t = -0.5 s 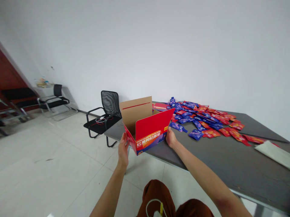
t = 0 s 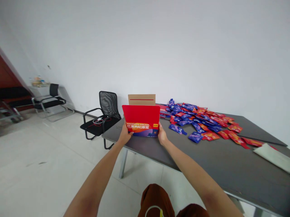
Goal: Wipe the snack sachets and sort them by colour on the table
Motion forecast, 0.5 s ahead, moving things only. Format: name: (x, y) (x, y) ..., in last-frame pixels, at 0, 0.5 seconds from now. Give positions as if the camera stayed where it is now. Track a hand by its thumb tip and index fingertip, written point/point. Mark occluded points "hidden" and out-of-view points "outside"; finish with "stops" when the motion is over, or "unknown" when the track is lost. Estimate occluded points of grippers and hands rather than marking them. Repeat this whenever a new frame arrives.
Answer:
red cardboard box: (142, 119) (136, 114)
left hand: (133, 131)/(127, 119) (137, 126)/(122, 119)
right hand: (160, 125)/(157, 120) (157, 119)/(155, 118)

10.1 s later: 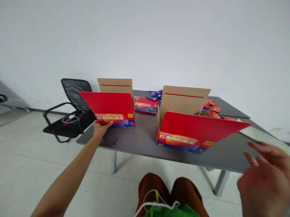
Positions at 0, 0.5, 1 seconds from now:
red cardboard box: (185, 125) (183, 123) (145, 145)

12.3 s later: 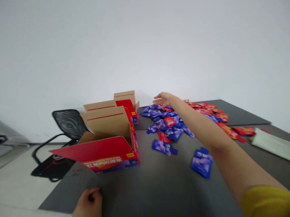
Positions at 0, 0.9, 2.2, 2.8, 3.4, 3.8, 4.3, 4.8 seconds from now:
red cardboard box: (108, 146) (108, 146) (108, 146) (93, 151) (92, 156) stops
red cardboard box: (106, 107) (106, 107) (106, 107) (109, 112) (98, 110) stops
off-white cloth: (272, 144) (272, 144) (272, 144) (272, 144) (272, 144) (272, 144) outside (276, 155)
blue snack sachet: (163, 148) (163, 148) (163, 148) (163, 148) (163, 148) (163, 148) (161, 154) (177, 185)
right hand: (157, 98)/(155, 99) (273, 195)/(258, 190) outside outside outside outside (287, 160)/outside outside

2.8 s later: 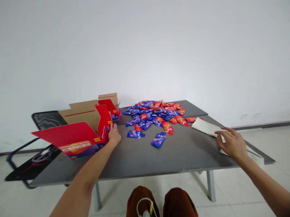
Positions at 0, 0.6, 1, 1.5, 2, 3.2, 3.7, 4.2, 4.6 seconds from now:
red cardboard box: (93, 108) (84, 106) stops
off-white cloth: (222, 136) (222, 136) (222, 136) (233, 140) (212, 134) (160, 157) (160, 154) (155, 154) (156, 154)
blue snack sachet: (135, 134) (135, 134) (135, 134) (134, 137) (139, 152) hidden (134, 154) (133, 157) (133, 156)
left hand: (121, 134)/(119, 129) (116, 137)/(113, 136) (130, 133)/(127, 129) (134, 138)/(128, 135) (135, 152)/(130, 146) (135, 162)/(124, 153) (137, 162)/(125, 153) (136, 161)/(122, 152) (136, 161)/(125, 152)
right hand: (219, 134)/(216, 133) (217, 132)/(215, 130) (208, 129)/(216, 125) (205, 132)/(217, 131) (206, 127)/(211, 124) (132, 164)/(130, 159) (141, 139)/(142, 135) (133, 145)/(139, 139) (133, 145)/(136, 135)

